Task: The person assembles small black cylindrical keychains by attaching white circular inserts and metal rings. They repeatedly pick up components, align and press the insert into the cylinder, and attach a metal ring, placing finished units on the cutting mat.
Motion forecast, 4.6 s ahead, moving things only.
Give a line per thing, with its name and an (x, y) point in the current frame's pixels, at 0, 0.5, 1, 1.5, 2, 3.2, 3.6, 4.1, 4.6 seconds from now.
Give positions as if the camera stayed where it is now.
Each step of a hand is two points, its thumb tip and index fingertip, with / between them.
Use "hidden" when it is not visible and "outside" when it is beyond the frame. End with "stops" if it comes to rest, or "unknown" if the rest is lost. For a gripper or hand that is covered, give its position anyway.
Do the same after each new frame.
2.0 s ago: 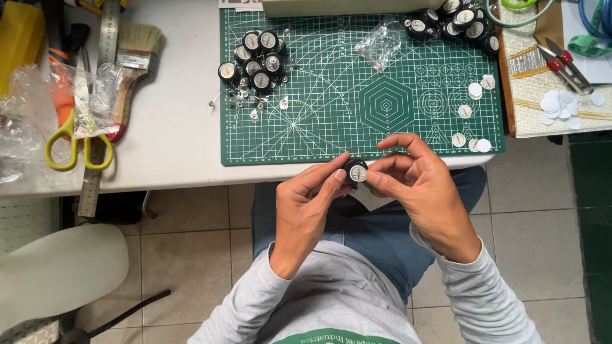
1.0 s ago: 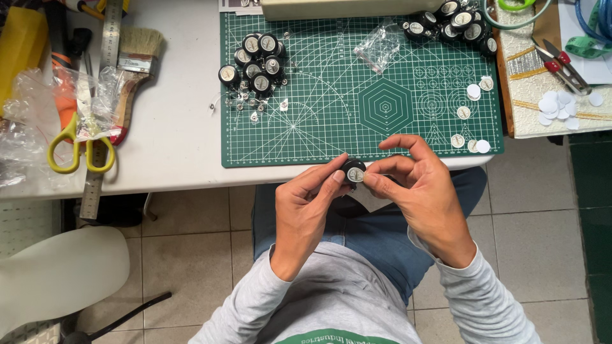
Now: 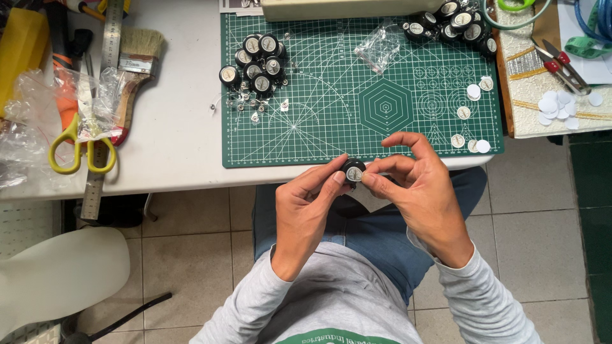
black round badge reel with white insert: (353, 172) (353, 172) (354, 173) (354, 174) (355, 174) (355, 109) (354, 103) (354, 101) (348, 101)
left hand: (341, 176)/(345, 155) (346, 180)/(345, 156) (346, 179)/(345, 157) (347, 179)/(345, 158) (347, 178)/(345, 158) (342, 109)/(344, 89) (342, 102)/(344, 82) (348, 104)/(345, 86) (337, 99)/(339, 83)
right hand: (368, 177)/(382, 144) (368, 177)/(383, 145) (367, 180)/(381, 146) (367, 181)/(382, 146) (370, 178)/(386, 146) (364, 117)/(362, 99) (363, 111)/(362, 93) (361, 99)/(358, 93) (358, 108)/(354, 90)

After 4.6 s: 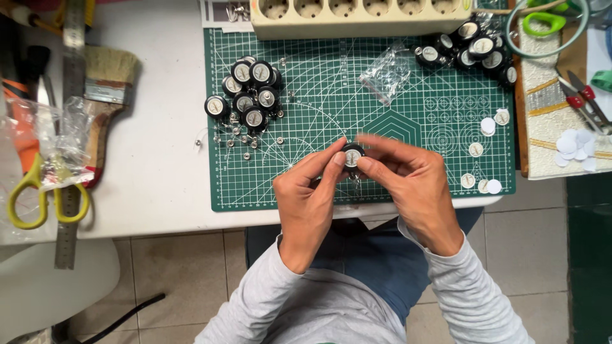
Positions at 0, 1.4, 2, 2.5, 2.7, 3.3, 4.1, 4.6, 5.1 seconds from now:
black round badge reel with white insert: (353, 157) (345, 155) (344, 158) (346, 162) (347, 161) (350, 157) (355, 165) (263, 100) (241, 79)
left hand: (341, 157)/(343, 138) (345, 180)/(340, 153) (340, 177)/(342, 157) (346, 176)/(348, 164) (347, 177)/(348, 162) (358, 193)/(356, 155) (346, 210)/(332, 163) (240, 161)/(239, 149) (224, 126)/(219, 112)
right hand: (364, 164)/(360, 141) (356, 180)/(350, 159) (355, 180)/(350, 162) (360, 172)/(351, 163) (359, 172)/(352, 162) (363, 168)/(361, 161) (347, 183)/(349, 167) (244, 119)/(234, 102) (234, 100)/(234, 57)

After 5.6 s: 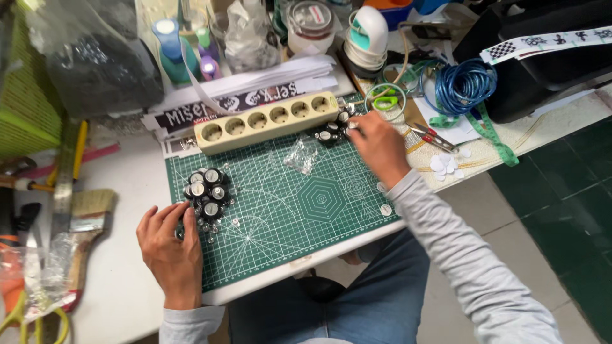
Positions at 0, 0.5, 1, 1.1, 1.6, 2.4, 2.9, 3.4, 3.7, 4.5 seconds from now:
black round badge reel with white insert: hidden (357, 123) (336, 123) (337, 125) (343, 123) (307, 239) (295, 249) (295, 254) (295, 256) (290, 267)
left hand: (189, 211)/(185, 205) (186, 211)/(179, 202) (256, 210)/(249, 199) (258, 214)/(251, 203) (265, 214)/(257, 205) (287, 238)/(312, 226) (280, 251)/(297, 233) (281, 257)/(297, 235) (283, 260)/(298, 238) (284, 272)/(294, 255)
right hand: (348, 132)/(352, 121) (355, 132)/(358, 117) (332, 130)/(339, 116) (331, 130)/(337, 114) (331, 125)/(339, 114) (307, 259)/(310, 218) (297, 272)/(301, 238) (299, 274)/(303, 246) (301, 276)/(305, 250) (303, 282)/(308, 265)

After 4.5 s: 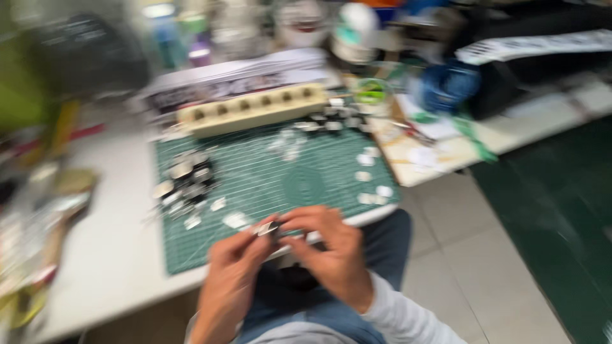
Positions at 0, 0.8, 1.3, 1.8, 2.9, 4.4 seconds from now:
black round badge reel with white insert: (272, 230) (255, 225) (266, 230) (269, 238) (272, 241) (273, 245)
red-handled thread snips: (413, 131) (407, 132) (339, 197) (298, 248) (293, 250) (292, 249)
left hand: (266, 237)/(277, 224) (234, 219)/(261, 208) (244, 221)/(271, 210) (245, 220)/(280, 221) (248, 220)/(279, 226) (251, 222)/(284, 227)
right hand: (283, 240)/(288, 224) (401, 135)/(410, 130) (341, 197)/(327, 174) (308, 245)/(294, 220) (303, 249)/(289, 223) (310, 247)/(292, 227)

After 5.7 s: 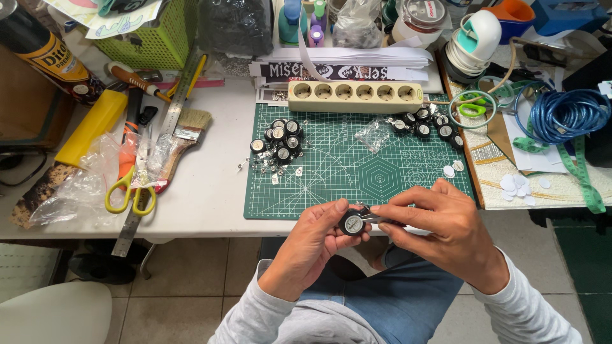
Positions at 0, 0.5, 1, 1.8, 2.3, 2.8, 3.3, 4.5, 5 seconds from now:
left hand: (341, 198)/(365, 210) (342, 199)/(367, 210) (341, 201)/(366, 210) (342, 201)/(366, 209) (345, 204)/(368, 207) (346, 205)/(368, 208) (352, 211)/(369, 208) stops
right hand: (386, 230)/(378, 208) (386, 230)/(379, 207) (388, 230)/(379, 206) (384, 231)/(381, 211) (386, 230)/(380, 211) (382, 231)/(376, 212) (381, 231)/(374, 214) (386, 234)/(373, 224) (384, 232)/(372, 225)

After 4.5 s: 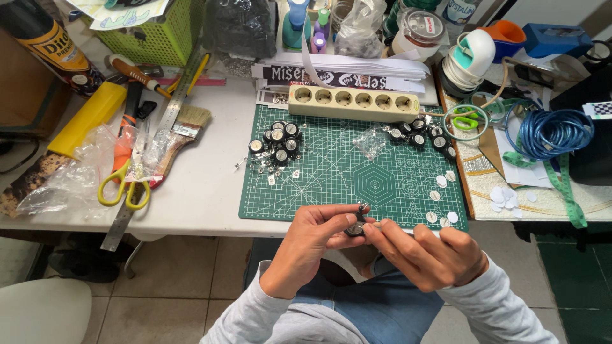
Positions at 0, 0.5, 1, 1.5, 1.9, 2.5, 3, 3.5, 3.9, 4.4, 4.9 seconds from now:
black round badge reel with white insert: (355, 226) (355, 225) (354, 223) (352, 218) (355, 215) (353, 205) (351, 207) (353, 208) (350, 205) (347, 201) (347, 197)
red-handled thread snips: (392, 227) (395, 229) (394, 227) (533, 167) (515, 169) (519, 179) stops
left hand: (352, 215)/(365, 209) (353, 215)/(365, 208) (352, 214)/(364, 208) (347, 208)/(358, 203) (349, 206)/(363, 199) (348, 202)/(356, 191) (342, 197)/(356, 191) (345, 198)/(356, 191) (338, 195)/(352, 188) (335, 192)/(349, 185) (335, 188)/(349, 181)
right hand: (384, 236)/(372, 225) (382, 234)/(371, 227) (383, 233)/(370, 227) (516, 159)/(531, 153) (502, 162)/(514, 154) (361, 215)/(363, 197) (362, 219)/(362, 204) (363, 210)/(366, 201) (360, 206)/(363, 198) (358, 203)/(359, 197) (357, 201)/(357, 193)

